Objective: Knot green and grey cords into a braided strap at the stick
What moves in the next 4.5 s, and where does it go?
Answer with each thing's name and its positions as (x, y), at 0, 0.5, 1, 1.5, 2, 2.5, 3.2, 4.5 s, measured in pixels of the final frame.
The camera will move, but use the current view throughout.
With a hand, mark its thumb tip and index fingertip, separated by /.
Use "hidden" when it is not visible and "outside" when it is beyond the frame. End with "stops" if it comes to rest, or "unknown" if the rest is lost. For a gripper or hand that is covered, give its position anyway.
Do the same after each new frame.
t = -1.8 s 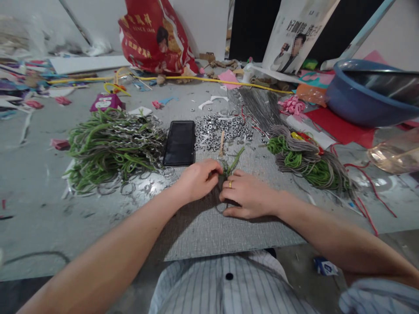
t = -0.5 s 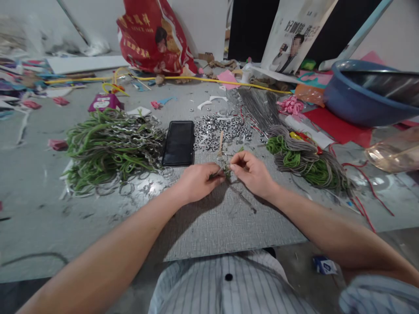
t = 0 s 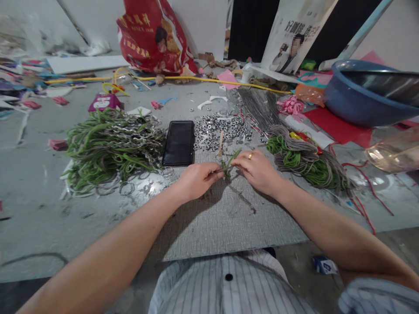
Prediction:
right hand: (236, 166)/(229, 166) (237, 163)/(236, 165) (226, 171)/(225, 173) (223, 182)/(225, 175) (224, 182)/(225, 180) (226, 183)/(225, 179) (225, 181)/(224, 178) (228, 190)/(226, 186)

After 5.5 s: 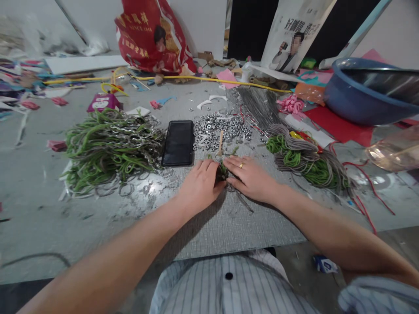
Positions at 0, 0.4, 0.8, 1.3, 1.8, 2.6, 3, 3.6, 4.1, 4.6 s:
left hand: (222, 181)/(221, 171) (226, 186)/(220, 164) (225, 188)/(210, 162) (224, 188)/(207, 162) (221, 172)/(224, 166) (221, 177)/(216, 175) (215, 179)/(214, 180) (212, 186)/(211, 189) (214, 187)/(211, 191) (211, 191)/(209, 196)
right hand: (228, 179)/(221, 164) (228, 180)/(228, 163) (227, 180)/(236, 158) (234, 176)/(249, 155) (234, 168)/(231, 168) (232, 173)/(232, 174) (232, 173)/(233, 174) (230, 172)/(232, 173) (230, 180)/(231, 183) (234, 189)/(236, 193)

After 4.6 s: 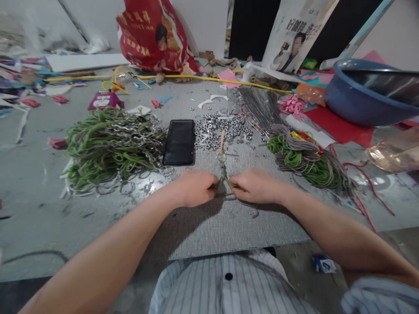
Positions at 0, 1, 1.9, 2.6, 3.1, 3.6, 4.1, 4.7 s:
left hand: (212, 191)/(210, 195) (222, 185)/(204, 180) (231, 204)/(214, 207) (225, 188)/(222, 192) (214, 180)/(218, 179) (215, 182)/(220, 186) (215, 181)/(220, 185) (212, 174)/(219, 178)
right hand: (234, 189)/(237, 193) (228, 182)/(238, 174) (235, 154)/(234, 143) (238, 155)/(234, 155) (234, 166)/(231, 160) (222, 186)/(219, 175) (224, 183)/(217, 173) (253, 163)/(248, 161)

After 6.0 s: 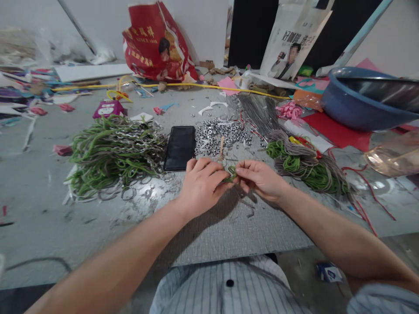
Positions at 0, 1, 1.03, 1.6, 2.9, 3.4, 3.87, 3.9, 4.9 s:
green and grey cord strap: (230, 174) (228, 177) (228, 177) (224, 177) stops
left hand: (232, 183)/(227, 179) (227, 178)/(224, 182) (227, 178)/(224, 182) (218, 186)/(217, 185) stops
right hand: (234, 170)/(237, 173) (232, 178)/(227, 182) (232, 178)/(227, 182) (231, 183)/(229, 186) (229, 184)/(229, 187) (230, 184)/(230, 184) (227, 184)/(226, 185) (227, 184)/(226, 185) (224, 186)/(222, 183)

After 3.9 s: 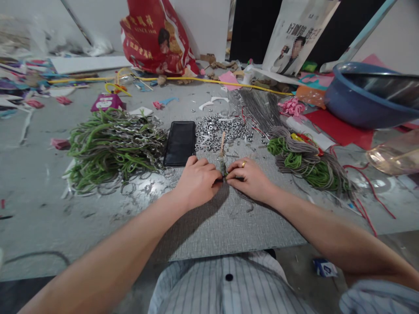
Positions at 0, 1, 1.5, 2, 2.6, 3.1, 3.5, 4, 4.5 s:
green and grey cord strap: (224, 175) (222, 176) (220, 178) (215, 180) (210, 183) (215, 182) (216, 181) (213, 182) (218, 181)
left hand: (221, 182)/(218, 182) (218, 181)/(217, 184) (206, 190)/(203, 194) (193, 189)/(186, 193) (199, 182)/(198, 183) (211, 179)/(205, 182) (210, 183)/(207, 184) (205, 181)/(201, 178) (195, 175)/(197, 174)
right hand: (227, 181)/(225, 181) (224, 183)/(222, 180) (226, 184)/(227, 181) (229, 186)/(229, 184) (221, 205)/(209, 178) (224, 207)/(214, 194) (225, 209)/(218, 200) (226, 214)/(221, 203) (228, 225)/(229, 217)

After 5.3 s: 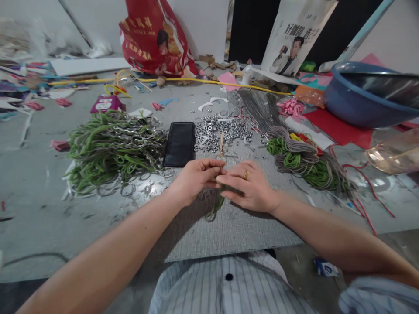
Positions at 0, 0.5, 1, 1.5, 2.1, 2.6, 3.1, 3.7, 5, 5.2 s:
green and grey cord strap: (218, 190) (222, 183) (222, 184) (223, 185) (221, 184) (222, 184) (222, 184) (222, 185) (223, 178) (225, 179)
left hand: (221, 169)/(224, 167) (220, 172)/(225, 169) (223, 178)/(229, 162) (222, 179)/(224, 184) (218, 183)/(218, 188) (218, 185)/(220, 189) (217, 183)/(220, 188) (217, 186)/(221, 189) (222, 188)/(222, 185) (220, 188)/(221, 185)
right hand: (223, 193)/(216, 181) (226, 175)/(230, 174) (228, 175)/(233, 181) (228, 174)/(230, 182) (229, 191)/(224, 183) (227, 190)/(225, 184) (226, 190)/(225, 185) (224, 191)/(223, 185) (230, 186)/(229, 189) (232, 184)/(231, 187)

